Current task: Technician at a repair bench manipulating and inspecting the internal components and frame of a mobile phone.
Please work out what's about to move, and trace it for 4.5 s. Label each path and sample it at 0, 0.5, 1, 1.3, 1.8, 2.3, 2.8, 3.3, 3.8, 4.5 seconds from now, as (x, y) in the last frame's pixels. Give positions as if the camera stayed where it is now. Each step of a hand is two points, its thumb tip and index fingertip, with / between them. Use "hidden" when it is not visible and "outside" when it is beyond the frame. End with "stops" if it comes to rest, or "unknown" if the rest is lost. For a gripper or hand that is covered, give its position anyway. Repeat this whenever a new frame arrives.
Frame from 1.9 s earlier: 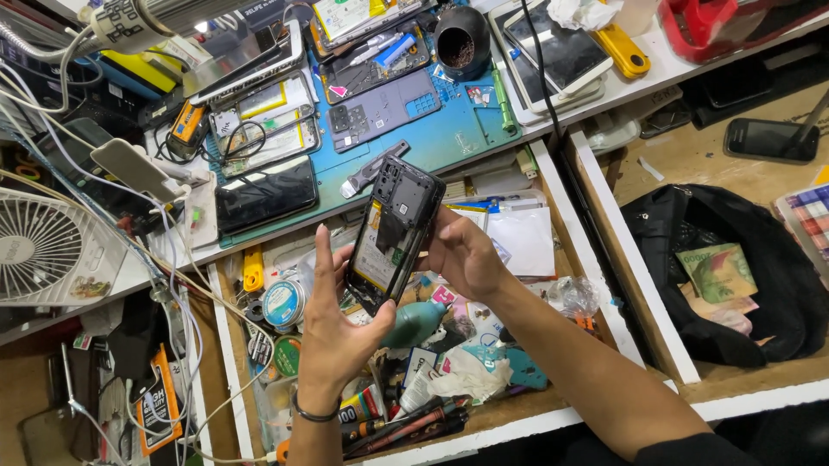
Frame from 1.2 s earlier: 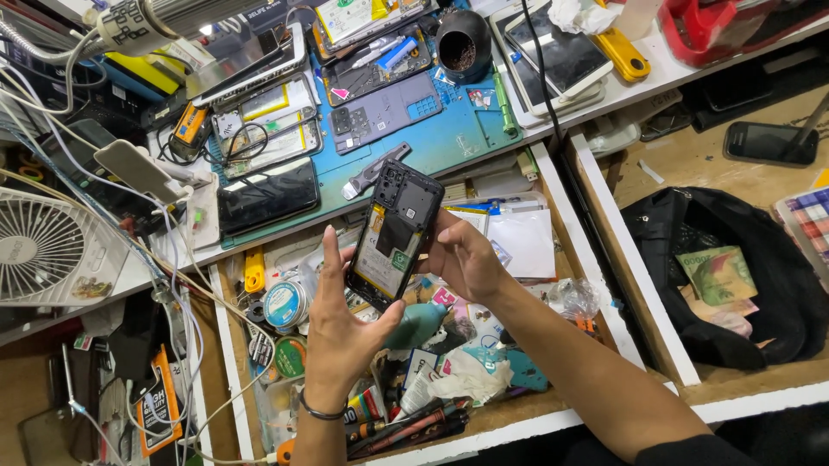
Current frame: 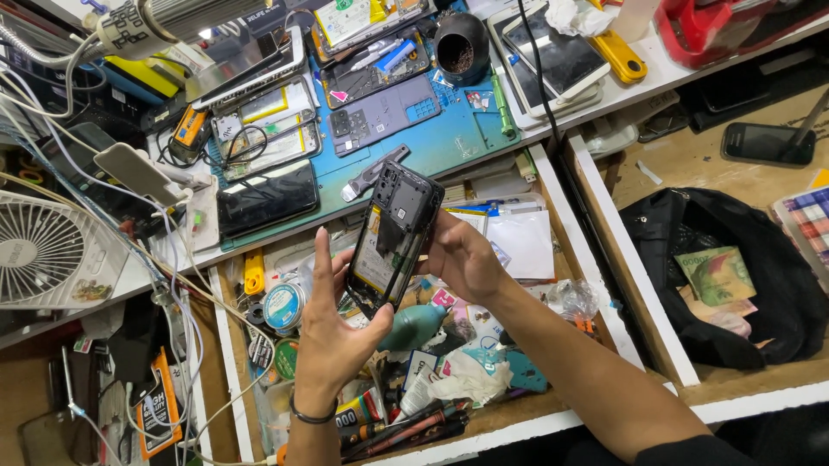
right hand: (441, 237)/(404, 211) (441, 238)/(404, 211) (440, 238)/(403, 206) (440, 238)/(403, 206) (442, 239)/(403, 209) (442, 237)/(403, 214) (441, 237)/(402, 207) (441, 238)/(403, 208) (440, 238)/(403, 207) (444, 214)/(396, 208)

